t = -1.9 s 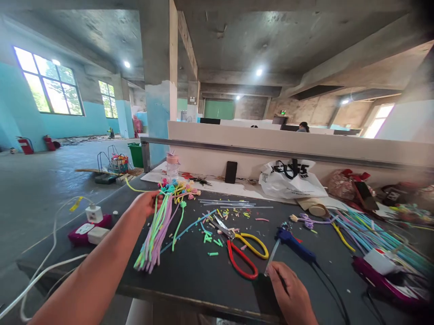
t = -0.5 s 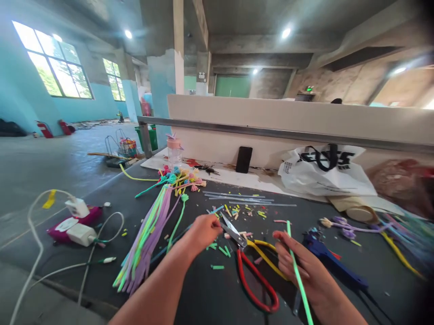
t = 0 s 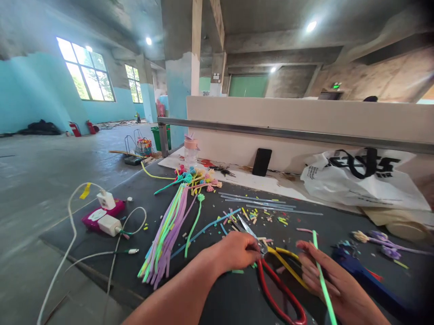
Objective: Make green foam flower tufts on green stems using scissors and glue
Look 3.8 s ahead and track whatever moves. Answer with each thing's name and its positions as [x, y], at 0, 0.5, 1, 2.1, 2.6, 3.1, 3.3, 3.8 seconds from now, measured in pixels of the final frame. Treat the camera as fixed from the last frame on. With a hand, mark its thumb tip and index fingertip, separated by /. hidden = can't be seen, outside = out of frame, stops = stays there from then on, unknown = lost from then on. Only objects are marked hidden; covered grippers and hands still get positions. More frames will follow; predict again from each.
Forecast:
light green pipe cleaner: [323, 283] [320, 305] [232, 272] [193, 197] [201, 200] [205, 211] stops
scissors with red and yellow handles: [266, 254] [266, 254] [266, 254] [291, 263] [335, 297] [301, 280] [290, 275] [290, 273]
left hand: [257, 250]/[258, 252] [236, 213]/[239, 218] [282, 257]/[284, 263] [230, 205]/[227, 202] [237, 211]/[237, 207] [248, 219]/[246, 214] [251, 221]/[250, 217] [254, 225]/[251, 220]
right hand: [304, 243]/[293, 246] [312, 246]/[301, 247] [280, 247]/[272, 253] [296, 280]/[282, 259] outside/[309, 289] unknown

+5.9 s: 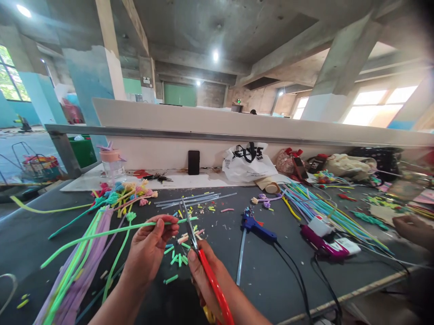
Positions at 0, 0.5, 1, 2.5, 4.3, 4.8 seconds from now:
light green pipe cleaner: [117, 230] [119, 230] [116, 232] [122, 219] [123, 225] [129, 219]
left hand: [165, 220]/[170, 219] [166, 220]/[169, 220] [167, 220]/[170, 220] [156, 216]/[158, 213] [165, 220]/[168, 220] [149, 214]/[152, 212]

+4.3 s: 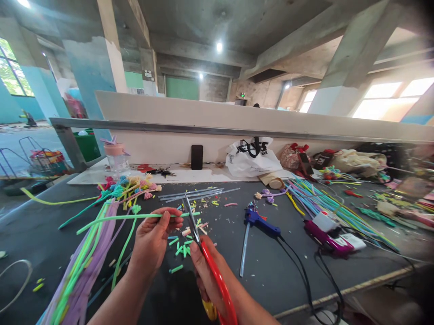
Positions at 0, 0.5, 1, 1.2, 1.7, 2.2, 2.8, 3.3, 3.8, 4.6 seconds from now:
light green pipe cleaner: [130, 217] [136, 211] [141, 211] [142, 212] [152, 213] [145, 214] [150, 216] [152, 217] [152, 217] [143, 218]
scissors with red and yellow handles: hidden hidden hidden [202, 255] [201, 255] [209, 240] [204, 246] [205, 246] [204, 246] [202, 248]
left hand: [171, 213]/[174, 212] [156, 206]/[158, 205] [156, 207]/[157, 206] [156, 207]/[157, 206] [165, 210]/[165, 209] [163, 209]/[163, 209] [170, 210]/[170, 210] [172, 212]/[172, 212] [171, 211]/[173, 211] [168, 210]/[169, 210]

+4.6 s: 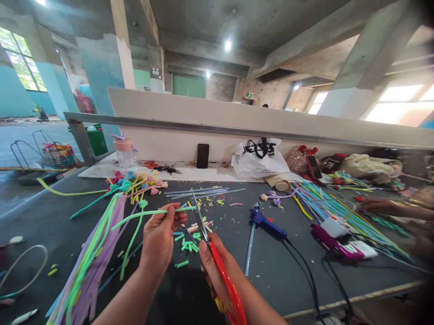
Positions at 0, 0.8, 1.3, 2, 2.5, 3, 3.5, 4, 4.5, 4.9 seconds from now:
light green pipe cleaner: [153, 212] [164, 211] [165, 212] [154, 211] [162, 209] [170, 210] [170, 210] [170, 211] [162, 210] [164, 210]

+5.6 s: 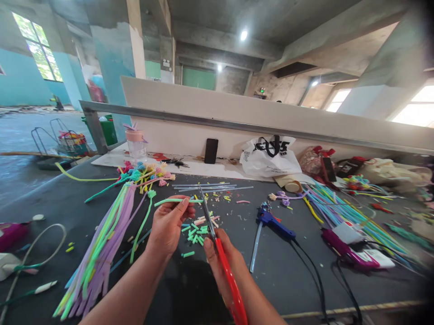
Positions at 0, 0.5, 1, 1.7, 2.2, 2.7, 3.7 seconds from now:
light green pipe cleaner: [177, 200] [184, 203] [182, 203] [182, 204] [181, 204] [177, 201] [186, 204]

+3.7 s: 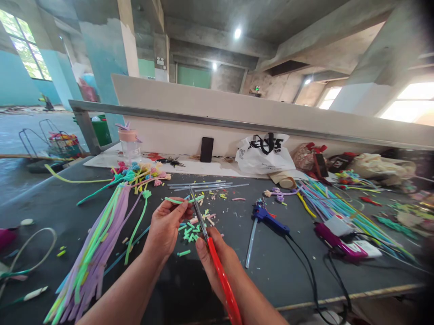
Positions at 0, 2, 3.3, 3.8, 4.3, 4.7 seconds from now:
right hand: [198, 238]/[196, 240] [200, 235]/[203, 248] [196, 236]/[196, 243] [194, 237]/[194, 242] stops

